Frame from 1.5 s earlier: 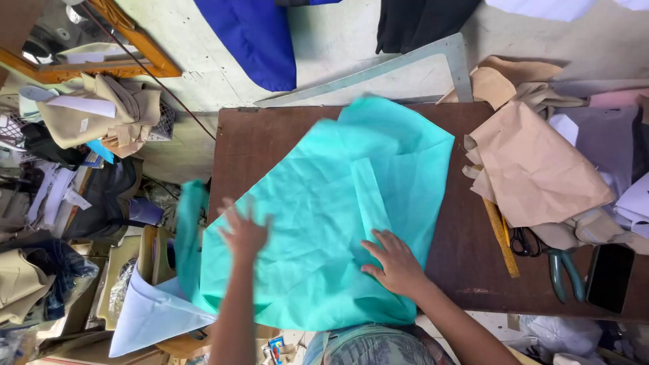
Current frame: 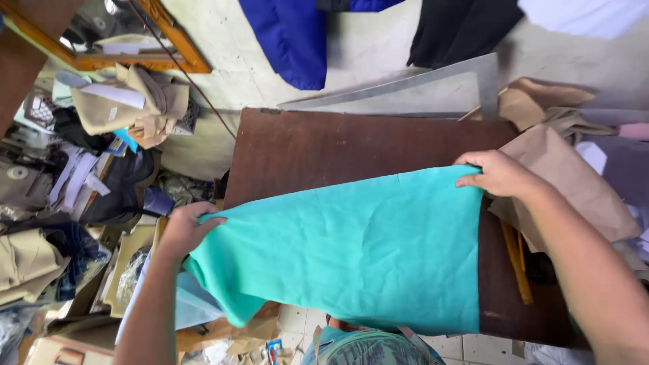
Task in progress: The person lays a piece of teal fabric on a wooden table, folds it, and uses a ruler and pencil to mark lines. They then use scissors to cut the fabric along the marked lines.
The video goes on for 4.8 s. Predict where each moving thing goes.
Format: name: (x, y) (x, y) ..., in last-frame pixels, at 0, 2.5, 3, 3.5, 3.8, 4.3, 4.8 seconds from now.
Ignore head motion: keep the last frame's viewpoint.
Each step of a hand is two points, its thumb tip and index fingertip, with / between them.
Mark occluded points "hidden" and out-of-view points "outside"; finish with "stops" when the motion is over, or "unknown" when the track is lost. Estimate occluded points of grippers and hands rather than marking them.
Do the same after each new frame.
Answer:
teal fabric: (350, 248) hidden hidden (330, 201) (341, 203) (348, 244) (353, 231)

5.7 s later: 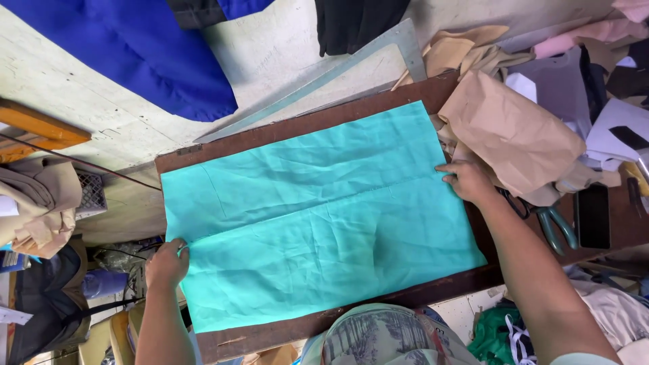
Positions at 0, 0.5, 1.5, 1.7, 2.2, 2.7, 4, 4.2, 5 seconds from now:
left hand: (186, 248)/(184, 243) (269, 247)/(257, 225) (158, 297)/(185, 307) (161, 288)/(187, 295) (172, 287)/(168, 273) (160, 248)/(144, 249) (324, 251)/(307, 223) (388, 270)/(385, 239) (410, 273)/(411, 242)
right hand: (443, 176)/(434, 168) (442, 181)/(434, 168) (455, 215)/(466, 198) (457, 216)/(462, 209) (460, 218)/(454, 213) (460, 221)/(455, 211) (468, 238)/(482, 229) (494, 233)/(506, 225) (496, 253)/(504, 237)

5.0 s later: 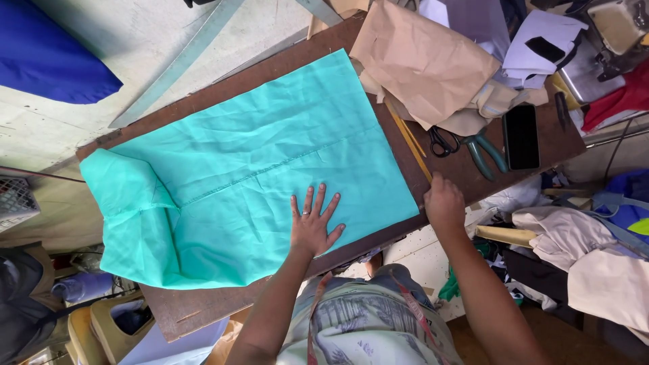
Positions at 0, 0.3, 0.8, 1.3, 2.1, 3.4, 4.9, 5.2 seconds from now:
wooden ruler: (409, 142) (391, 182) (387, 187) (387, 189) (395, 187) (362, 206) (277, 240) (283, 241)
yellow pencil: (415, 139) (415, 139) (415, 139) (415, 139) (415, 139) (414, 229) (382, 269) (336, 282)
left hand: (345, 225)/(341, 195) (344, 225)/(340, 195) (345, 226)/(341, 195) (346, 226)/(341, 195) (380, 212)/(372, 187) (327, 226)/(323, 218) (244, 253)/(246, 251) (248, 254)/(250, 250)
right hand: (431, 193)/(436, 176) (412, 230)/(413, 217) (403, 239)/(419, 225) (398, 240)/(414, 223) (414, 233)/(416, 226) (392, 224)/(391, 218) (375, 252)/(376, 246) (330, 268)/(328, 263)

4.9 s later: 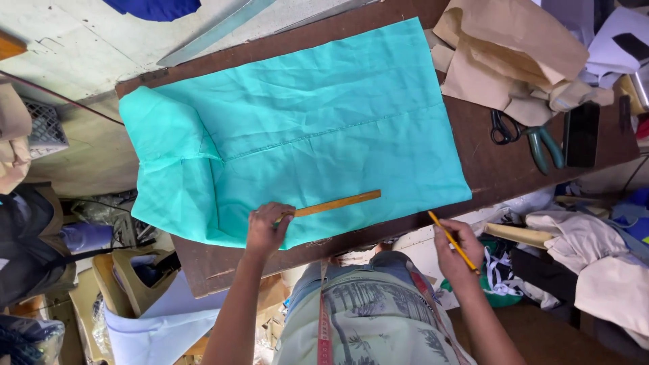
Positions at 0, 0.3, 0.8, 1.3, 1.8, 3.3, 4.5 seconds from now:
wooden ruler: (331, 205) (333, 207) (338, 205) (337, 205) (337, 204) (403, 126) (320, 149)
yellow pencil: (453, 242) (400, 251) (341, 257) (319, 248) (313, 250) (401, 162) (396, 201)
left hand: (294, 214)/(297, 212) (295, 216)/(298, 213) (301, 216)/(298, 212) (301, 216)/(298, 212) (302, 215)/(296, 213) (368, 135)/(364, 135) (283, 163)/(284, 161)
right hand: (439, 226)/(441, 220) (387, 239)/(387, 232) (337, 252)/(334, 244) (317, 249)/(317, 238) (311, 248)/(313, 244) (392, 168)/(388, 154) (390, 205)/(388, 190)

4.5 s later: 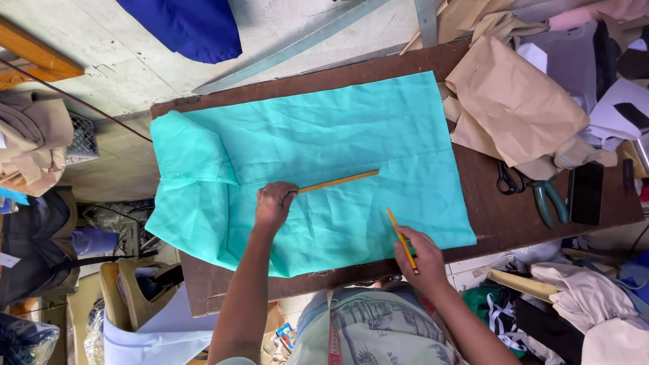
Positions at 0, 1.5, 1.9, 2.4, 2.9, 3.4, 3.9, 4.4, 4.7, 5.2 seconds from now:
wooden ruler: (333, 182) (381, 215) (388, 223) (386, 225) (387, 220) (385, 220) (378, 230) (373, 233) (364, 238) (304, 236)
yellow pencil: (403, 241) (415, 261) (416, 267) (418, 267) (413, 216) (398, 197) (443, 294) (397, 261) (392, 266) (352, 273)
left hand: (296, 192)/(297, 190) (397, 251)/(387, 242) (385, 228)/(377, 209) (392, 240)/(382, 196) (392, 238)/(380, 190) (390, 238)/(379, 190) (385, 241)/(372, 197) (321, 244)/(318, 231) (370, 250)/(346, 210) (310, 245)/(300, 206)
right hand: (396, 244)/(395, 228) (395, 280)/(404, 260) (393, 274)/(406, 263) (404, 277)/(408, 261) (414, 227)/(413, 213) (401, 211)/(397, 197) (433, 317)/(428, 302) (384, 288)/(388, 275) (378, 296)/(381, 287) (345, 301)/(347, 287)

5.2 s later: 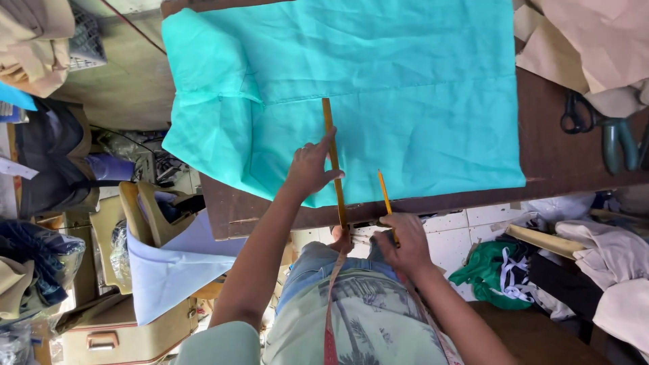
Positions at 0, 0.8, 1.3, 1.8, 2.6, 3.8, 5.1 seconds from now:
wooden ruler: (335, 164) (334, 162) (333, 161) (335, 161) (396, 165) (508, 147) (348, 161)
yellow pencil: (387, 205) (348, 130) (346, 122) (354, 251) (446, 185) (536, 183) (368, 193)
left hand: (340, 175)/(333, 131) (343, 187)/(334, 127) (343, 185)/(333, 125) (345, 185)/(332, 125) (364, 166)/(356, 142) (505, 148)/(505, 109) (346, 158)/(339, 126)
right hand: (377, 233)/(380, 219) (354, 148)/(351, 134) (353, 137)/(348, 126) (363, 256)/(360, 249) (426, 222)/(426, 209) (498, 206)/(517, 196) (352, 225)/(359, 206)

